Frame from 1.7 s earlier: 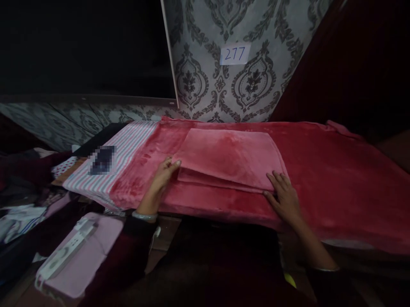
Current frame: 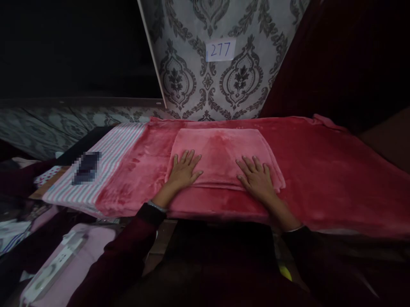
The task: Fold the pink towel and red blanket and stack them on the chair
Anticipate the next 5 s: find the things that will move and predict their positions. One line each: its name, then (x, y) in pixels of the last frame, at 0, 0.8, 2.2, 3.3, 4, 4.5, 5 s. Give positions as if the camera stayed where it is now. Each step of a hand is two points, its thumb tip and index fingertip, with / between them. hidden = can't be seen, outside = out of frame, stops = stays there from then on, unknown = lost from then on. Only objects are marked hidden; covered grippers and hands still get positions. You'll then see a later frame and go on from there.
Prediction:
pink towel: (221, 157) (221, 157) (221, 157) (221, 157) (220, 150) (225, 145) (217, 175)
left hand: (201, 171)/(201, 156) (221, 173)/(221, 157) (201, 147)/(196, 136) (180, 182)/(184, 167) (166, 168)/(171, 160) (153, 90)/(147, 87) unknown
right hand: (238, 173)/(235, 161) (232, 160)/(231, 149) (246, 146)/(245, 139) (259, 188)/(262, 169) (281, 176)/(272, 165) (339, 87)/(337, 81) (261, 134)/(262, 130)

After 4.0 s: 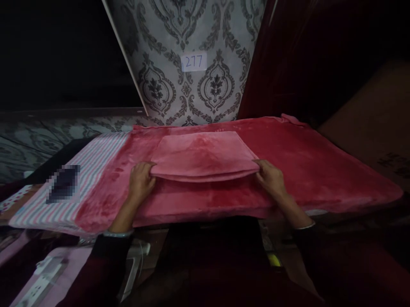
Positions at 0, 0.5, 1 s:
pink towel: (202, 153) (205, 148) (204, 178)
left hand: (151, 175)/(156, 167) (130, 103)/(125, 100) unknown
right hand: (258, 171)/(250, 162) (284, 94)/(282, 89) (238, 136)/(239, 132)

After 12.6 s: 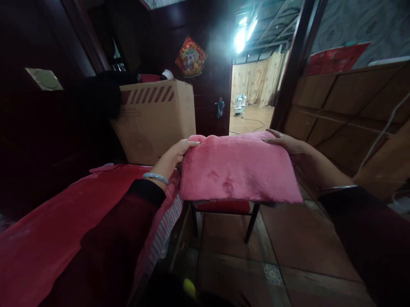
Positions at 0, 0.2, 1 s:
pink towel: (237, 164) (241, 160) (238, 172)
left hand: (201, 144)/(202, 143) (201, 143)/(203, 140) (235, 154)/(229, 141)
right hand: (261, 138)/(260, 131) (264, 136)/(261, 128) (237, 151)/(238, 139)

